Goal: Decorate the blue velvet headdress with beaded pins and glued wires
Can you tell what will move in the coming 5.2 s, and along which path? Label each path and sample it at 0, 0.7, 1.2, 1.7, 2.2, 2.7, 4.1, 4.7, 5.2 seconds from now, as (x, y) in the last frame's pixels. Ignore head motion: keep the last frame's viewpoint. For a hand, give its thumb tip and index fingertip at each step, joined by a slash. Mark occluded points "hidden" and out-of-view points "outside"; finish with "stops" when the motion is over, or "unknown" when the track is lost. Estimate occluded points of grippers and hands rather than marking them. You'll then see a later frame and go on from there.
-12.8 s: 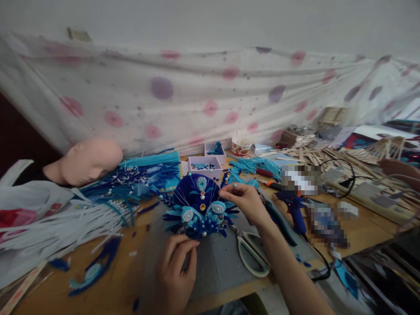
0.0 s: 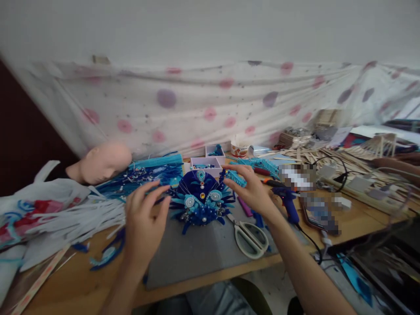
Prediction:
left hand: (168, 196)/(170, 189) (183, 181)/(187, 180) (166, 172)/(168, 169) (138, 169)/(141, 163) (187, 179)/(186, 183) (188, 184)/(188, 192) (181, 181)/(185, 179) (186, 180)/(188, 181) (183, 181)/(187, 182)
right hand: (223, 178)/(223, 174) (216, 181)/(217, 182) (247, 158)/(244, 159) (266, 154)/(260, 172) (266, 171)/(258, 196) (267, 178)/(262, 205) (222, 197)/(221, 210) (227, 196)/(225, 210) (190, 196)/(186, 192)

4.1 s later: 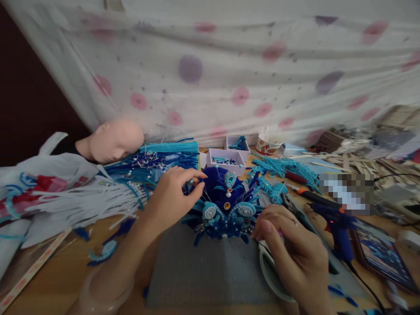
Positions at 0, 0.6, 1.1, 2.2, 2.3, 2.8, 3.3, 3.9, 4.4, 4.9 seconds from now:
left hand: (201, 182)/(207, 180) (209, 182)/(211, 184) (205, 184)/(210, 186) (193, 218)/(203, 214) (194, 218)/(204, 214) (192, 220)/(200, 211) (189, 190)/(195, 184) (191, 191)/(194, 191) (189, 197)/(194, 193) (187, 199)/(193, 193)
right hand: (263, 221)/(260, 243) (270, 222)/(265, 243) (214, 208)/(207, 199) (203, 208)/(200, 197) (203, 207)/(201, 193) (202, 213)/(208, 191) (219, 187)/(209, 179) (201, 191)/(202, 191) (212, 224)/(209, 215) (215, 208)/(211, 197)

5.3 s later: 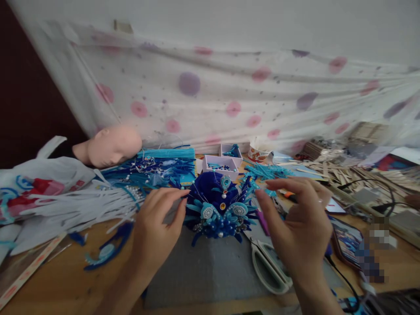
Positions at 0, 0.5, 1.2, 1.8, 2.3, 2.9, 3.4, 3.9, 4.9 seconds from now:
left hand: (183, 197)/(190, 193) (197, 194)/(202, 188) (177, 197)/(183, 190) (183, 199)/(188, 199) (183, 227)/(192, 218) (181, 203)/(182, 184) (182, 200)/(186, 190) (186, 203)/(185, 194) (192, 232)/(195, 215)
right hand: (259, 189)/(264, 187) (281, 201)/(285, 202) (280, 197)/(279, 206) (299, 224)/(289, 255) (258, 176)/(253, 182) (244, 181)/(244, 182) (242, 181)/(246, 180) (253, 188)/(251, 189) (252, 247)/(248, 228)

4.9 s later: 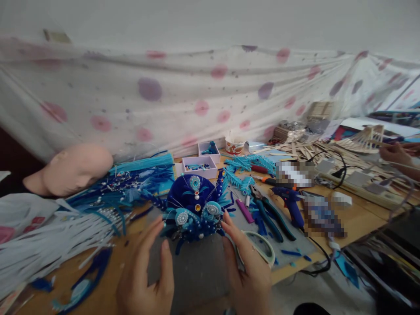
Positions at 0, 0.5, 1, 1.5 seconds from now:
left hand: (166, 242)/(165, 224) (159, 209)/(158, 195) (132, 216)/(142, 200) (142, 231)/(147, 214)
right hand: (228, 240)/(220, 224) (237, 195)/(229, 187) (255, 186)/(249, 181) (239, 194)/(237, 186)

